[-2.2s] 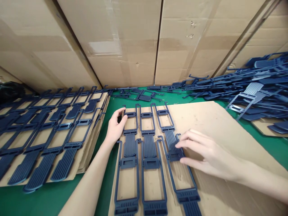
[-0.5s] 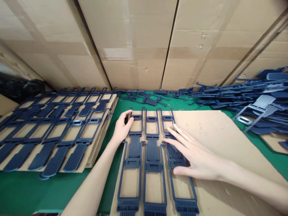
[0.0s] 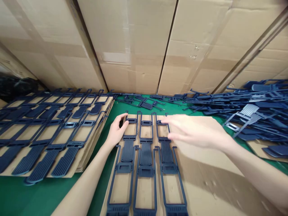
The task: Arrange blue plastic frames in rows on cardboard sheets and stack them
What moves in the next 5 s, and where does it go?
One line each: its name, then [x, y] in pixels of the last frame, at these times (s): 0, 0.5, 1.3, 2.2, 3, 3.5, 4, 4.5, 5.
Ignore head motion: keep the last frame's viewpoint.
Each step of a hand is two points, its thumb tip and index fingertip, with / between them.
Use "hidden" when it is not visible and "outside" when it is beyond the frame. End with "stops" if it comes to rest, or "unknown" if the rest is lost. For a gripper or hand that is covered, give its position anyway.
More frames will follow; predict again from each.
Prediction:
blue plastic frame with ribbed paddle: [143, 104] [144, 103] [187, 86] [193, 138] [190, 141] [187, 138] [183, 138] stops
right hand: [167, 137]/[161, 123] [157, 108]/[158, 106] [199, 69]/[199, 70] [180, 118]/[181, 117] [186, 117]/[184, 118] [186, 115]/[184, 117] [185, 116]/[184, 117] stops

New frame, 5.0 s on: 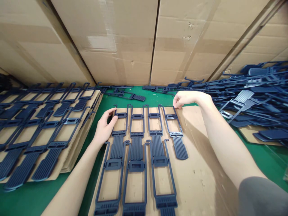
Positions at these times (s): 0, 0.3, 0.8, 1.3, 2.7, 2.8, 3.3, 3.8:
blue plastic frame with ribbed paddle: [161, 89] [161, 89] [161, 89] [161, 89] [161, 92] [161, 93] [169, 84] [193, 69]
right hand: [177, 108]/[177, 109] [177, 109]/[178, 109] [177, 108]/[177, 109] [177, 106]/[176, 108] [168, 99]/[166, 96] [168, 99]/[166, 96] [173, 88]/[171, 87] [194, 75]/[183, 84]

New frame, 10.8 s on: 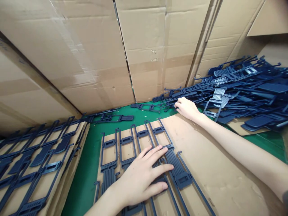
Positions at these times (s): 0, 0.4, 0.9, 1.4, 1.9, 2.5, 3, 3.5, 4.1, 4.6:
blue plastic frame with ribbed paddle: [179, 103] [180, 104] [178, 101] [180, 133] [180, 136] stops
right hand: [178, 108]/[176, 108] [181, 104]/[178, 106] [186, 90]/[188, 86] [173, 114]/[175, 116] [174, 117]/[173, 117] [171, 123]/[175, 125] [171, 122]/[177, 126] [171, 122]/[177, 126] [178, 114]/[179, 114] [207, 107]/[201, 106]

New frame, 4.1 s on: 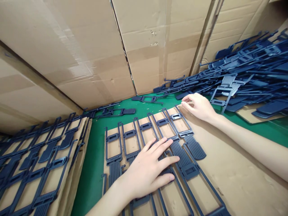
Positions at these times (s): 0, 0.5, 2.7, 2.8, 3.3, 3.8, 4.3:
blue plastic frame with ribbed paddle: [223, 92] [223, 92] [252, 149] [246, 154] [237, 175] [234, 183] [232, 181]
left hand: [174, 178]/[178, 160] [175, 180]/[179, 160] [173, 173]/[179, 158] stops
right hand: [182, 104]/[183, 104] [214, 95]/[207, 94] [267, 144]/[262, 135] [256, 150]/[250, 143] [236, 165]/[254, 178] [235, 161]/[257, 176] [218, 157]/[212, 151]

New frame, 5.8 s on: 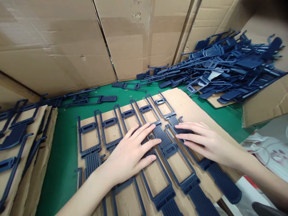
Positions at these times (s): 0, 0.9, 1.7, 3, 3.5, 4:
blue plastic frame with ribbed paddle: [203, 81] [203, 81] [203, 81] [201, 83] [209, 91] [202, 90]
right hand: [187, 141]/[176, 139] [179, 141]/[171, 123] [166, 132]/[158, 121] [198, 88]/[202, 86] [216, 89]/[216, 92] [210, 92]/[207, 91]

